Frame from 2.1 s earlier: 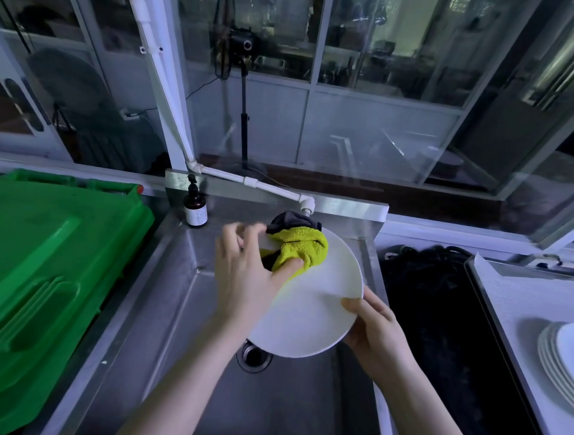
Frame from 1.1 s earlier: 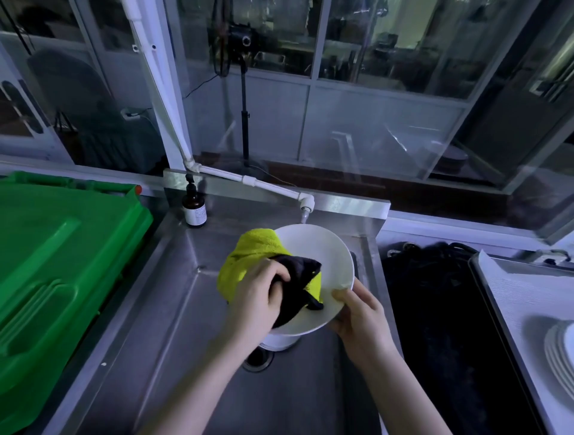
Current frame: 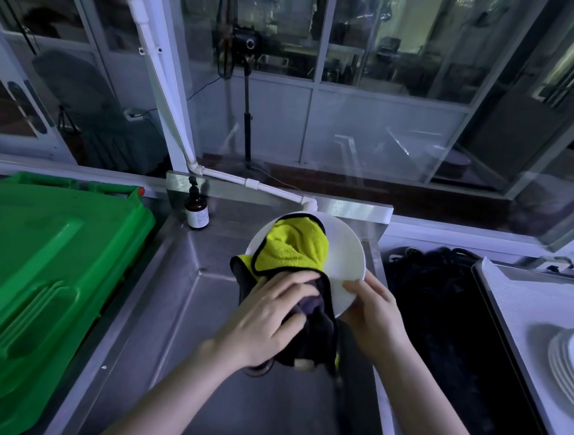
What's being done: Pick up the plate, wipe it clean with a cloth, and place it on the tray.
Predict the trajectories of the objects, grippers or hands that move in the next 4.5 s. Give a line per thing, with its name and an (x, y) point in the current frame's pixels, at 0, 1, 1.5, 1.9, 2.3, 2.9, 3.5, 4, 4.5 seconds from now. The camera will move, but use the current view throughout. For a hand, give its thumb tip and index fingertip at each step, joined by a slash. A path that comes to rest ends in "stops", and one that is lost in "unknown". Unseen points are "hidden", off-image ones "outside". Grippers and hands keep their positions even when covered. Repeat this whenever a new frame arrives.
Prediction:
white plate: (307, 267) (291, 325) (309, 326) (312, 308) (314, 303) (302, 317) (307, 329) (302, 288) (304, 323)
black and yellow cloth: (289, 285) (267, 303) (265, 318) (263, 324) (263, 304) (254, 312) (251, 325) (274, 322) (260, 315)
left hand: (303, 312)/(319, 291) (290, 290)/(286, 245) (286, 285)/(275, 276) (262, 285)/(258, 279) (275, 266)/(267, 261) (277, 279)/(268, 269) (274, 304)/(265, 286) (262, 289)/(260, 284) (272, 285)/(271, 274)
right hand: (340, 287)/(332, 271) (327, 302)/(304, 287) (303, 267)/(320, 282) (340, 258)/(344, 278) (328, 247)/(340, 267) (306, 269)/(323, 276) (309, 275)/(342, 293) (344, 268)/(335, 273) (303, 274)/(334, 288)

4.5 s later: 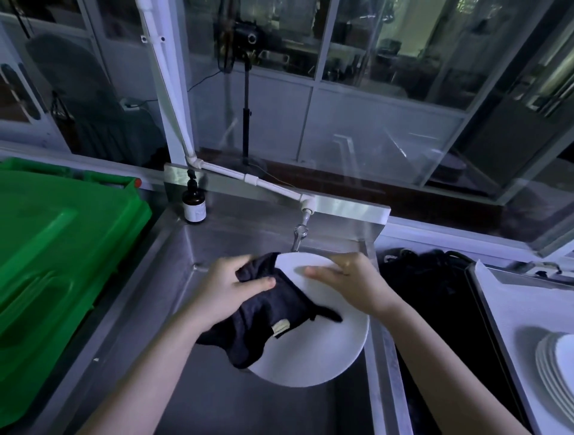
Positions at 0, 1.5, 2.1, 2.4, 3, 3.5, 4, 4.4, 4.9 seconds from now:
white plate: (303, 319) (301, 297) (292, 280) (287, 313) (287, 285) (298, 335) (295, 304) (292, 294) (298, 323)
black and yellow cloth: (258, 310) (252, 315) (266, 315) (246, 316) (261, 316) (254, 323) (251, 312) (253, 315) (246, 316)
left hand: (272, 280)/(271, 270) (248, 277)/(246, 269) (245, 274)/(244, 273) (253, 277)/(249, 273) (244, 281)/(245, 277) (264, 289)/(262, 279) (258, 277)/(254, 269) (249, 278)/(249, 270) (270, 283)/(269, 271)
right hand: (303, 270)/(334, 285) (326, 252)/(328, 269) (335, 260)/(327, 272) (313, 267)/(313, 262) (325, 269)/(317, 277) (295, 278)/(324, 294) (319, 253)/(321, 266) (319, 254)/(314, 266) (295, 265)/(308, 280)

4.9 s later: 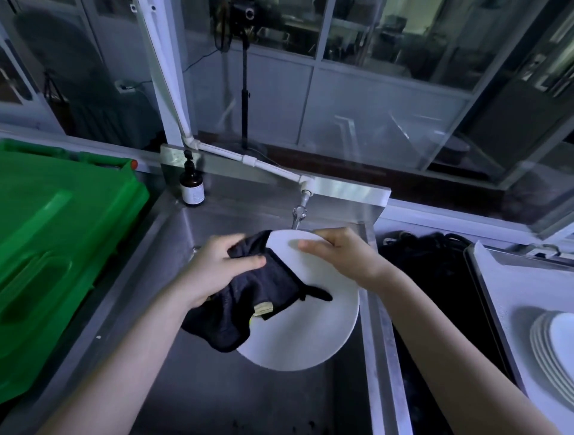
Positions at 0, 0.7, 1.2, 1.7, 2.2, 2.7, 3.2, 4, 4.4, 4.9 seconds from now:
white plate: (295, 300) (268, 256) (295, 268) (286, 253) (288, 262) (287, 268) (305, 231) (311, 233) (300, 236) (295, 244)
black and yellow cloth: (244, 292) (232, 290) (214, 266) (277, 217) (271, 220) (263, 222) (264, 250) (265, 252) (274, 251) (266, 233)
left hand: (267, 260)/(266, 249) (223, 249)/(224, 245) (189, 229)/(198, 226) (292, 249)/(299, 215) (280, 235)/(291, 204) (276, 241)/(286, 206) (295, 285)/(298, 244) (283, 277)/(290, 240) (307, 259)/(318, 229) (296, 239)/(305, 203)
right hand: (293, 242)/(305, 258) (299, 313)/(284, 281) (310, 277)/(310, 290) (299, 254)/(293, 250) (305, 260)/(297, 260) (310, 262)/(299, 261) (332, 239)/(320, 230) (338, 237)/(326, 231) (331, 243)/(315, 236) (321, 246)/(307, 242)

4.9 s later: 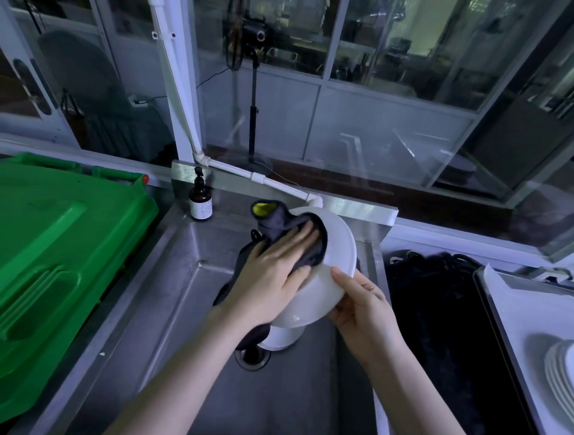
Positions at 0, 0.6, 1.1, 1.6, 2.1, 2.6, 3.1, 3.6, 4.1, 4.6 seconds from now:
white plate: (305, 267) (310, 272) (325, 263) (380, 269) (453, 314) (547, 351) outside (562, 397) (554, 389) (572, 390)
black and yellow cloth: (276, 256) (276, 270) (297, 279) (307, 295) (422, 350) (541, 384) outside (564, 420) (556, 420) (542, 391)
left hand: (306, 262)/(315, 226) (306, 273)/(314, 240) (332, 285)/(337, 248) (308, 248)/(309, 261) (466, 280)/(440, 282) (558, 330)/(566, 319) outside outside outside (547, 347)/(554, 328)
right hand: (332, 271)/(317, 265) (334, 277)/(318, 271) (356, 275)/(338, 265) (444, 286)/(422, 277) (536, 372)/(517, 343) outside outside outside outside outside

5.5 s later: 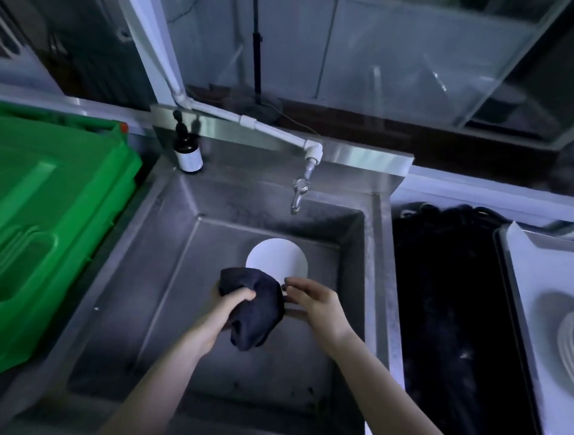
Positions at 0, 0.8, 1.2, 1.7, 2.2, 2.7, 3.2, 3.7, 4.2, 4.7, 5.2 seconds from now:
black and yellow cloth: (254, 305) (254, 277) (251, 277) (243, 274) (242, 255) (307, 280) (338, 288) (326, 280) (337, 271) (329, 255) (335, 265)
white plate: (277, 265) (277, 265) (276, 267) (281, 263) (286, 270) (329, 258) (382, 253) (396, 258) (384, 269) (362, 282) (361, 265)
left hand: (251, 292)/(248, 294) (253, 266)/(253, 268) (248, 270)/(249, 271) (239, 278)/(239, 277) (246, 287)/(256, 241) (334, 295)/(330, 261) (363, 274)/(355, 230) (373, 264)/(357, 218) (387, 237)/(375, 191) (398, 257)/(389, 210) (399, 278)/(398, 231)
right hand: (289, 292)/(284, 286) (299, 276)/(306, 274) (295, 273)/(300, 273) (301, 269)/(295, 263) (314, 278)/(307, 268) (366, 285)/(362, 278) (432, 282)/(428, 274) (453, 290)/(448, 276) (442, 298)/(439, 293) (417, 301)/(409, 293) (410, 292)/(404, 289)

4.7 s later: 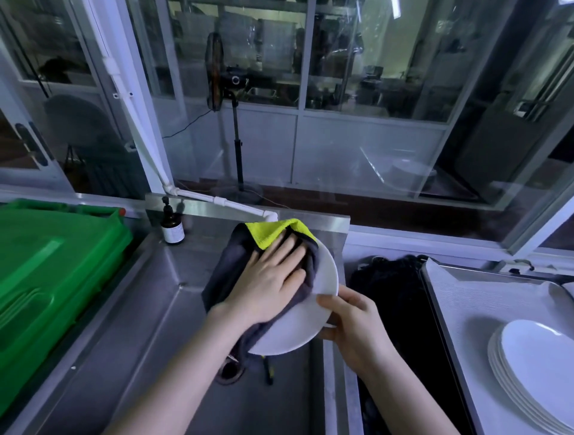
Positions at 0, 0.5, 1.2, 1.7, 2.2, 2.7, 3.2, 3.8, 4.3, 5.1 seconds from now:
black and yellow cloth: (258, 276) (263, 283) (236, 320) (225, 323) (238, 340) (226, 309) (233, 310) (229, 308) (229, 316) (230, 303)
white plate: (283, 294) (282, 282) (281, 327) (263, 332) (256, 285) (276, 284) (283, 295) (281, 296) (276, 300) (279, 304)
left hand: (299, 269)/(301, 244) (304, 285)/(308, 258) (275, 289)/(260, 276) (273, 301)/(261, 288) (223, 272)/(222, 283) (246, 252)/(231, 267) (260, 262)/(247, 269) (262, 258)/(243, 266) (259, 265)/(244, 266) (268, 269)/(251, 270)
right hand: (317, 300)/(306, 292) (312, 295)/(302, 289) (300, 290)/(294, 293) (279, 291)/(285, 296) (292, 284)/(285, 278) (296, 237)/(295, 253) (287, 242)/(303, 262) (272, 246)/(301, 257) (278, 245)/(305, 263) (271, 258)/(285, 268)

